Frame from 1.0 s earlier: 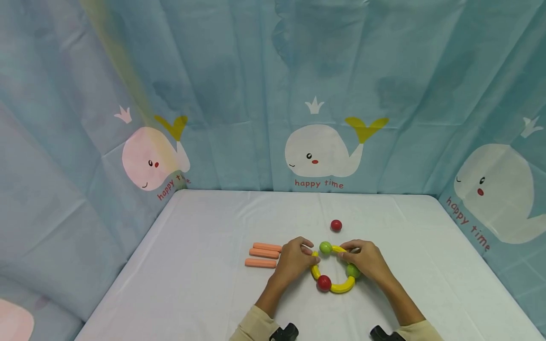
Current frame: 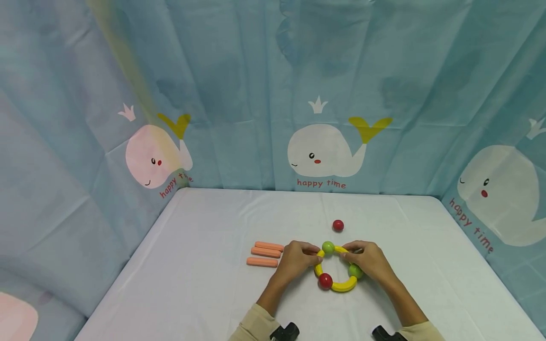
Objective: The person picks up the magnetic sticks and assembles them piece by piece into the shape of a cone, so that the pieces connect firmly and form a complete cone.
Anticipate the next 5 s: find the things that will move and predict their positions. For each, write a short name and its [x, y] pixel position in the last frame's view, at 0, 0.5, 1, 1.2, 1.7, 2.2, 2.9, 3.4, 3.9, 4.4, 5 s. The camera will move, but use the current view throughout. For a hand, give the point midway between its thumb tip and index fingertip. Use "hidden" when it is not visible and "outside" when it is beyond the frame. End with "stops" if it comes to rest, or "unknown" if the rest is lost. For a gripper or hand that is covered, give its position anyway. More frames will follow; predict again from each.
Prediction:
green magnetic ball: [328, 247] [328, 250] [329, 250] [329, 250] [329, 249] [336, 251] [350, 253] [355, 259] [354, 264] stops
orange magnetic stick: [262, 261] [262, 261] [262, 261] [262, 261] [262, 261] [262, 263] [266, 255] [276, 240] [288, 233] [311, 229] [326, 229]
left hand: [317, 257] [317, 259] [313, 252] [300, 250] [264, 254] [254, 266] [260, 260] [273, 250] [288, 239] [309, 234] [324, 235]
right hand: [339, 256] [339, 257] [332, 253] [326, 251] [324, 252] [331, 252] [345, 254] [351, 259] [349, 264] stops

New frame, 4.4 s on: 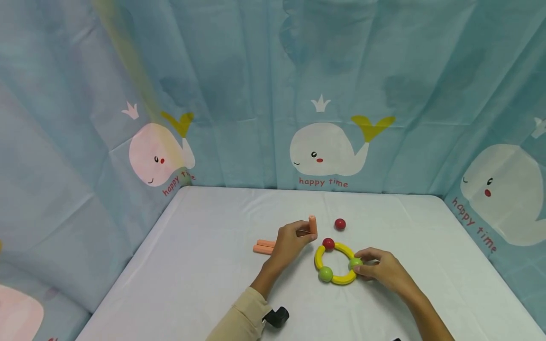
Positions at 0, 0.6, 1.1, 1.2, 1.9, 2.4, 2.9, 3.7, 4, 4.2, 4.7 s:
yellow magnetic ring with balls: [336, 262] [335, 263] [335, 263] [335, 263] [345, 260] [350, 259] [347, 261] [338, 260] [334, 259] stops
green magnetic ball: [355, 264] [355, 265] [354, 265] [354, 265] [364, 262] [369, 263] [364, 270] [350, 274] [345, 275] stops
orange magnetic stick: [313, 227] [329, 228] [330, 230] [330, 230] [341, 228] [348, 226] [349, 228] stops
orange magnetic stick: [264, 250] [264, 250] [264, 250] [264, 250] [264, 250] [264, 250] [264, 255] [266, 256] [268, 255] [268, 253] [277, 241]
left hand: [311, 232] [326, 233] [327, 236] [327, 236] [294, 243] [266, 249] [261, 255] [260, 258] [261, 257] [262, 255] [271, 247]
right hand: [350, 265] [349, 266] [349, 266] [349, 266] [359, 264] [365, 264] [360, 270] [347, 277] [343, 278] stops

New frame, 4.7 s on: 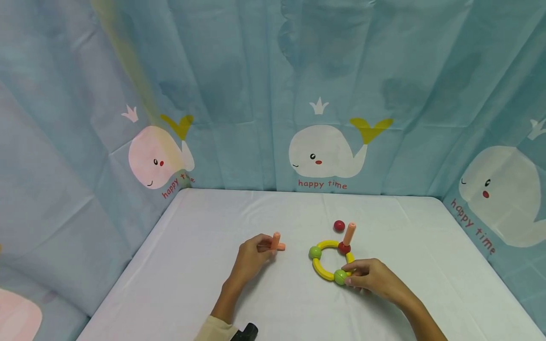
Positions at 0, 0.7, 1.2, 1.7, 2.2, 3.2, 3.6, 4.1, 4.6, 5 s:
yellow magnetic ring with balls: [333, 260] [332, 261] [333, 260] [332, 261] [334, 260] [335, 262] [333, 262] [329, 264] [324, 264] [322, 263]
green magnetic ball: [340, 277] [340, 277] [341, 277] [340, 277] [341, 276] [341, 277] [334, 278] [319, 277] [306, 267] [304, 260]
orange magnetic stick: [349, 234] [349, 234] [349, 234] [349, 234] [349, 234] [345, 235] [347, 239] [349, 249] [343, 258] [337, 261]
orange magnetic stick: [275, 242] [303, 235] [318, 238] [318, 239] [317, 239] [316, 239] [318, 236] [322, 232] [330, 232] [335, 234]
left hand: [270, 249] [300, 240] [315, 242] [315, 245] [313, 252] [314, 253] [313, 249] [315, 246] [320, 244] [327, 245]
right hand: [339, 280] [339, 280] [339, 279] [340, 274] [347, 250] [340, 248] [342, 253] [342, 265] [336, 277] [331, 281]

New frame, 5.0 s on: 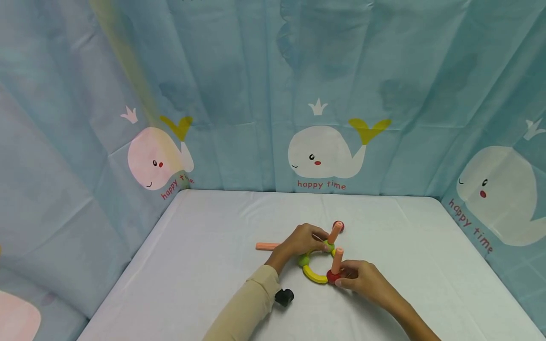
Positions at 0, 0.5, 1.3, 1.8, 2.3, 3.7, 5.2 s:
orange magnetic stick: [269, 246] [269, 246] [269, 246] [271, 246] [273, 247] [267, 236] [306, 244]
left hand: [326, 246] [327, 246] [310, 239] [279, 239] [265, 245] [259, 242] [304, 249]

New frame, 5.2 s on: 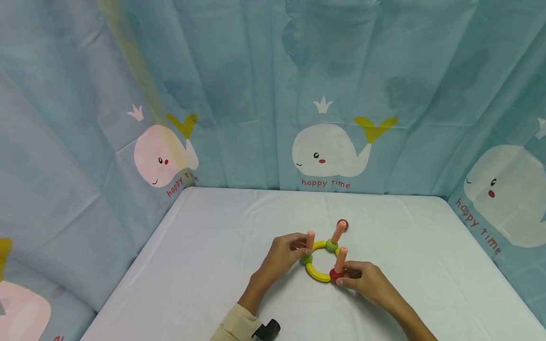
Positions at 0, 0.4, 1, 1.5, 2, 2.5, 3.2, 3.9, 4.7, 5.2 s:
right hand: [333, 279] [333, 278] [334, 276] [343, 246] [341, 225] [339, 226] [341, 227] [344, 229] [347, 218] [340, 220]

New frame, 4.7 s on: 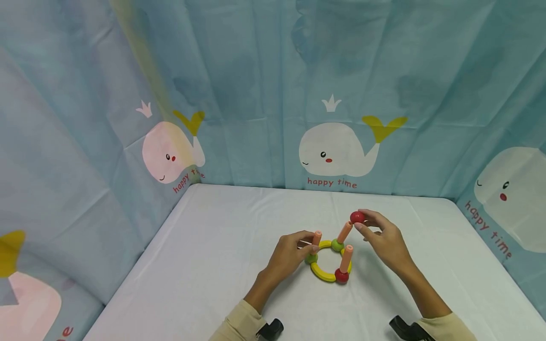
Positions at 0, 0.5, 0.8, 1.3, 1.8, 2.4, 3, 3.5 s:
red magnetic ball: [357, 218] [351, 219] [349, 219] [342, 222] [334, 225] stops
right hand: [353, 218] [347, 220] [346, 220] [339, 225] [331, 228] [326, 229] [338, 244] [337, 269]

